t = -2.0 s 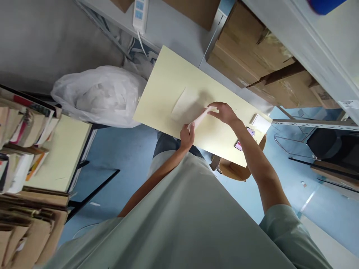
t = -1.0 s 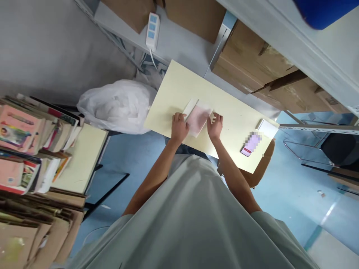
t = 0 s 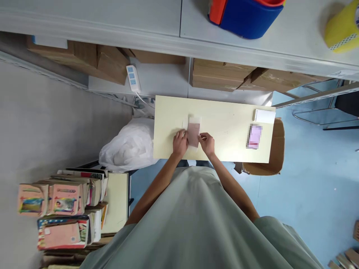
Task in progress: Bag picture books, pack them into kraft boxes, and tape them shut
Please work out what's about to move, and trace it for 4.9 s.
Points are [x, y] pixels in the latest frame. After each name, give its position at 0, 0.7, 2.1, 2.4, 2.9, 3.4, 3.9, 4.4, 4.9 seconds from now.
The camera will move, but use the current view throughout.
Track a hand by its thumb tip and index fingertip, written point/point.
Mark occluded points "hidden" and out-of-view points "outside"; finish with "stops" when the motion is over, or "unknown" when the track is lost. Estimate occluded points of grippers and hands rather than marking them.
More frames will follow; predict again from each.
pink booklet in translucent white bag: [194, 132] [180, 128] [169, 117] stops
left hand: [185, 139]/[189, 132] [167, 139]/[170, 135] [165, 144]/[166, 138] [167, 165]/[165, 159] [138, 224]/[137, 210] outside outside outside outside
right hand: [197, 135]/[198, 136] [172, 135]/[175, 132] [184, 139]/[182, 138] [181, 154]/[179, 153] [160, 198]/[159, 193] outside/[135, 261] outside outside outside

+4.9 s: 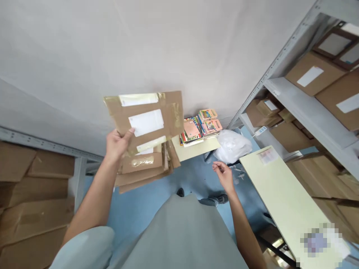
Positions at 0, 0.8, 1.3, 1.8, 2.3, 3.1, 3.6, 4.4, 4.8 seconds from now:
small kraft box with white labels: [146, 121] [301, 175] [303, 190] [303, 193] [304, 190] [310, 189] [314, 190] [303, 187] [304, 188]
left hand: [135, 127]/[132, 127] [294, 163]/[281, 160] [292, 173]/[292, 171] [295, 174]/[287, 175] [296, 172]/[287, 173] [297, 180]/[293, 176] [297, 184]/[290, 183] [289, 177]/[291, 170] [290, 177]/[292, 175]
right hand: [214, 164]/[212, 163] [325, 205]/[315, 202] [316, 213]/[311, 211] [327, 217]/[312, 209] [328, 212]/[308, 204] [332, 198]/[320, 200] [338, 206]/[328, 205] unknown

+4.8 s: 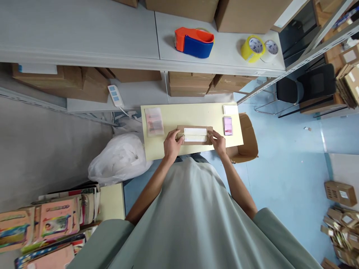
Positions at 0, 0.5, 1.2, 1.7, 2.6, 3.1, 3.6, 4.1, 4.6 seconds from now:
small kraft box with white labels: [195, 135] [201, 127] [199, 124] [198, 124] [193, 126] [193, 126] [193, 126] [189, 126] [186, 127]
orange and blue tape dispenser: [195, 43] [195, 43] [195, 43] [195, 43] [192, 43] [192, 77] [187, 105] [186, 126] [200, 122]
left hand: [183, 136]/[182, 130] [184, 129]/[184, 127] [181, 125]/[181, 124] [180, 126]/[180, 124] [175, 67]/[178, 68] [153, 93]/[154, 86] [160, 107]/[164, 109] [169, 121]/[173, 123] [168, 127]/[169, 126]
right hand: [208, 134]/[207, 133] [213, 125]/[212, 124] [213, 121]/[210, 122] [212, 121]/[208, 122] [190, 54]/[195, 39] [192, 92]/[196, 75] [195, 117]/[196, 106] [188, 132]/[197, 121] [194, 123]/[215, 123]

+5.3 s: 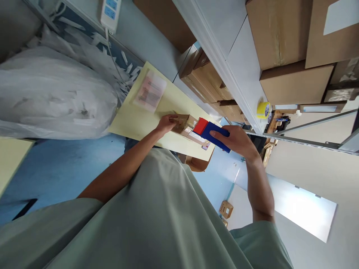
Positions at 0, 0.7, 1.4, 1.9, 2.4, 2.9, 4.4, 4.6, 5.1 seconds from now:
small kraft box with white labels: [187, 127] [189, 130] [193, 132] [191, 132] [192, 131] [193, 133] [195, 136] stops
orange and blue tape dispenser: [211, 134] [212, 139] [216, 142] [207, 140] [205, 139] [220, 148] [221, 134] [244, 116] [248, 83]
left hand: [182, 122]/[179, 118] [187, 133]/[189, 123] [184, 131]/[190, 123] [184, 132]/[186, 121] [185, 124]/[182, 123] [180, 123]/[177, 122] [200, 122]/[199, 117] [238, 118]/[240, 114] [239, 110]/[242, 105]
right hand: [209, 131]/[223, 141] [209, 136]/[222, 144] [212, 140]/[221, 147] [205, 138]/[209, 142] [206, 139]/[207, 140] [219, 147]/[222, 151] [222, 138]/[222, 138] [243, 122]/[244, 118] [246, 92]/[250, 84]

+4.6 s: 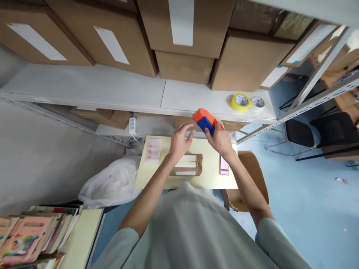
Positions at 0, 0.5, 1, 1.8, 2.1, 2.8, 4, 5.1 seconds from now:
small kraft box with white labels: [187, 164] [187, 164] [187, 164] [189, 154] [190, 155] [190, 159] [189, 164] [190, 166]
orange and blue tape dispenser: [206, 123] [193, 100] stops
left hand: [192, 131]/[194, 126] [184, 125]/[187, 119] [168, 160]/[167, 159] [172, 158]/[172, 157] [174, 168]/[175, 169] [173, 161]/[173, 155] [178, 166]/[172, 164] [180, 171]/[175, 164]
right hand: [207, 129]/[212, 124] [196, 105]/[197, 98] [202, 149]/[207, 148] [206, 158]/[206, 161] [206, 168]/[205, 169] [204, 156]/[205, 156] [206, 165]/[206, 167] [206, 165]/[204, 164]

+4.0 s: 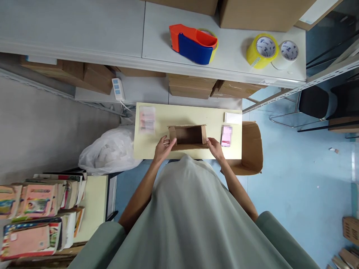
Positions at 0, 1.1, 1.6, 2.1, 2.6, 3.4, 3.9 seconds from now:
pink booklet in translucent white bag: [147, 119] [147, 119] [147, 119] [147, 119] [148, 121] [145, 115] [183, 117]
left hand: [174, 139]/[169, 135] [178, 143]/[172, 136] [178, 143]/[169, 130] [174, 139]/[169, 132] [151, 124]/[140, 122] [138, 120]/[137, 121] [172, 124]/[170, 124]
right hand: [205, 138]/[205, 140] [206, 138]/[203, 136] [203, 129]/[200, 123] [204, 130]/[204, 124] [190, 141]/[194, 139] [187, 136]/[188, 131] [188, 127]/[189, 119]

